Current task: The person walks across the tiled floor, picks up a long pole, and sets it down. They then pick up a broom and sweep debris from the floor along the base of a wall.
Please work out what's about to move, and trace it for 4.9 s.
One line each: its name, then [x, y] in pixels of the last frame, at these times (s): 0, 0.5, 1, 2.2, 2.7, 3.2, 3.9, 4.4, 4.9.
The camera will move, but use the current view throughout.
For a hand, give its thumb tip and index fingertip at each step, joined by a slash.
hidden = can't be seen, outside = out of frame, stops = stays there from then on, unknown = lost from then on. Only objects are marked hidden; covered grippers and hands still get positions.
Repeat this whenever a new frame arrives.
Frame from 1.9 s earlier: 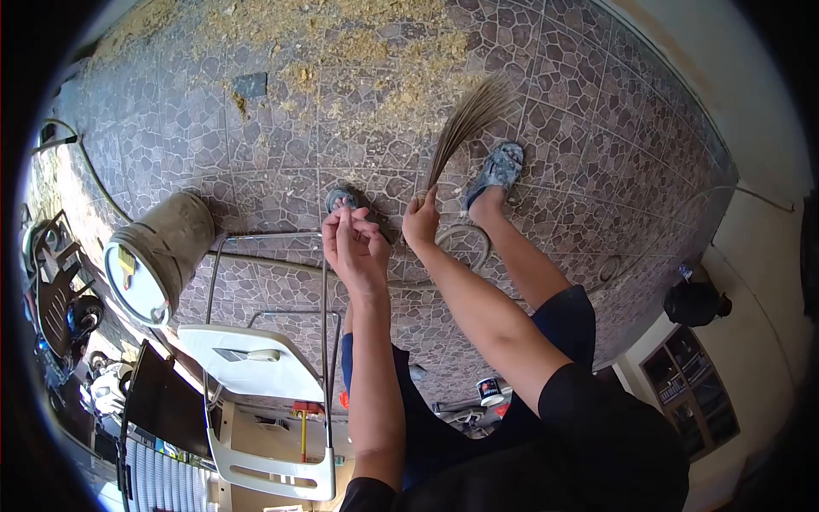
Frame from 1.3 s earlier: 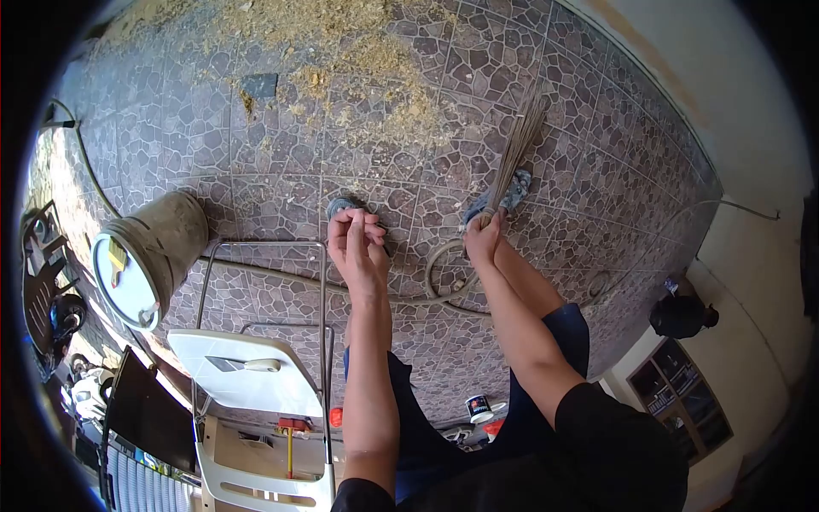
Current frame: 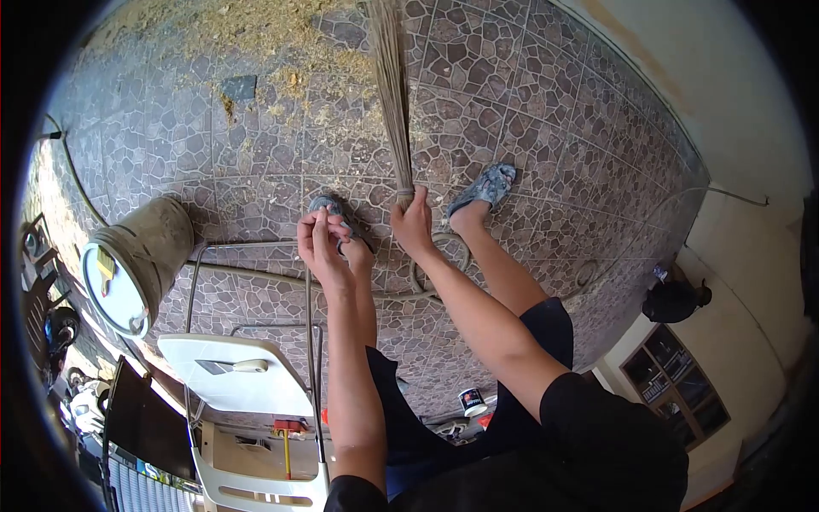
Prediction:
stick hand broom: [395, 115] [347, 156] [439, 161] [382, 128] [315, 84] [285, 106] [254, 189] [257, 122] [440, 188]
left hand: [318, 215]/[325, 213] [299, 234]/[306, 230] [304, 234]/[310, 230] [273, 282]/[287, 269] [272, 283]/[289, 266] [264, 263]/[281, 249] [246, 261]/[264, 245] [247, 260]/[265, 244] [330, 268]/[346, 268]
right hand: [398, 204]/[413, 189] [348, 233]/[362, 218] [405, 216]/[420, 217] [480, 99]/[470, 85] [384, 88]/[383, 79] [351, 122]/[353, 110] [314, 157]/[314, 148] [322, 147]/[327, 134] [430, 265]/[431, 270]

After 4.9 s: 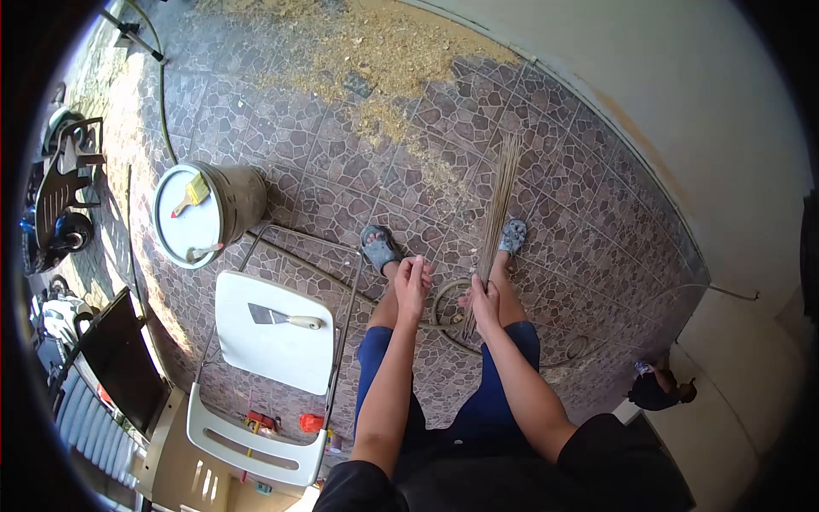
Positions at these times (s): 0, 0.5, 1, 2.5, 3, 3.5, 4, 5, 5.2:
stick hand broom: [493, 230] [507, 274] [552, 338] [435, 247] [488, 286] [496, 300] [467, 252] [409, 164] [484, 183]
left hand: [417, 257]/[424, 262] [473, 278]/[468, 282] [528, 312]/[517, 314] [452, 259]/[443, 265] [460, 274]/[450, 278] [458, 280]/[445, 285] [436, 247]/[428, 256] [425, 221]/[419, 234] [429, 227]/[420, 241]
right hand: [475, 277]/[473, 283] [492, 295]/[482, 303] [540, 344]/[537, 346] [397, 281]/[416, 280] [466, 285]/[478, 290] [461, 312]/[478, 313] [426, 286]/[449, 283] [389, 225]/[408, 202] [446, 234]/[469, 221]

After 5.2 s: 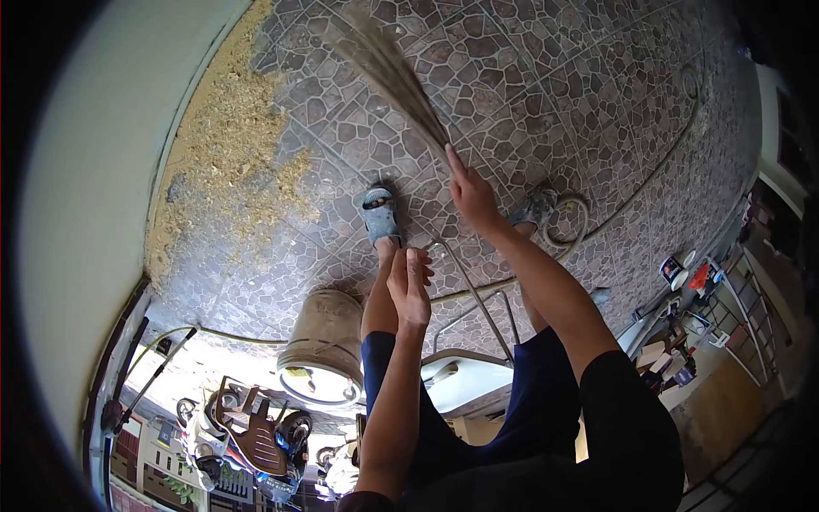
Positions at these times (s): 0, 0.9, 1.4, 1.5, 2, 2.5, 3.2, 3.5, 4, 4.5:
stick hand broom: [409, 100] [478, 79] [382, 183] [459, 159] [639, 226] [583, 73] [658, 101] [553, 14] [604, 47] [548, 8]
left hand: [408, 251]/[426, 259] [381, 259]/[406, 264] [407, 262]/[416, 270] [431, 264]/[436, 273] [650, 212]/[641, 227] [637, 150]/[630, 165] [635, 115]/[628, 133] [630, 110]/[624, 128] [607, 110]/[603, 128] [599, 108]/[597, 126]
right hand: [453, 182]/[450, 149] [486, 149]/[495, 114] [452, 240]/[431, 207] [500, 244]/[509, 205] [620, 246]/[634, 242] [572, 116]/[587, 97] [641, 103]/[642, 105] [564, 72]/[568, 46] [597, 93]/[609, 79] [552, 67]/[565, 42]

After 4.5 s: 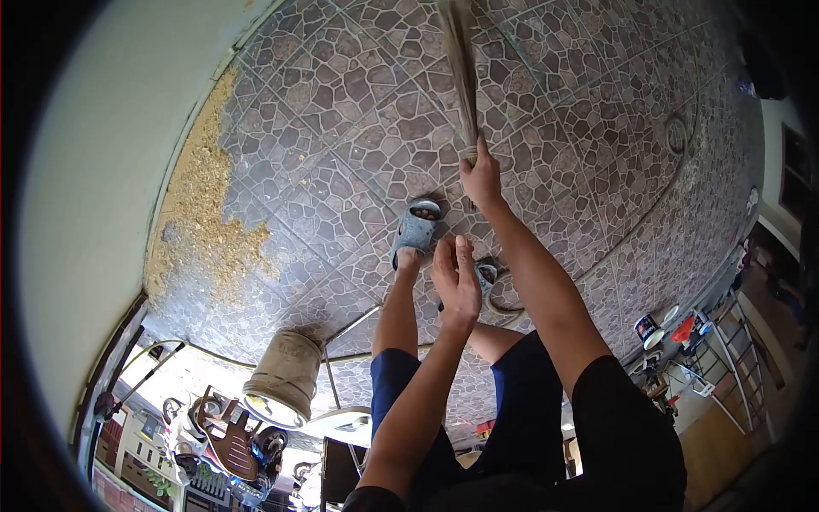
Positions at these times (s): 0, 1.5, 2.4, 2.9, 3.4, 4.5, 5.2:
stick hand broom: [466, 90] hidden hidden hidden [498, 485] [233, 378] [172, 437]
left hand: [461, 238]/[467, 251] outside unknown
right hand: [464, 161]/[483, 128] outside [746, 461]/[745, 458] outside/[664, 501] [569, 474]/[600, 427] [349, 439]/[362, 446] [215, 460]/[230, 467]

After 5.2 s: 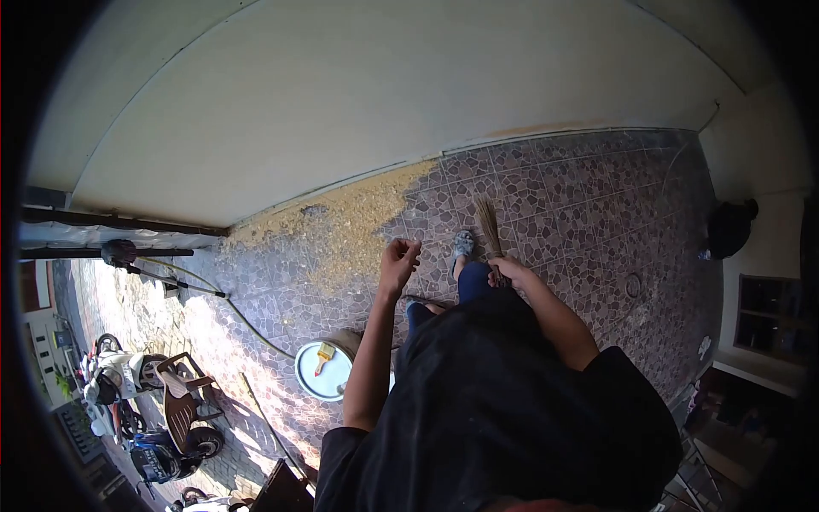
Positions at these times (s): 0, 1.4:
stick hand broom: [493, 241] [442, 185]
right hand: [489, 261]/[490, 268] [438, 202]/[441, 198]

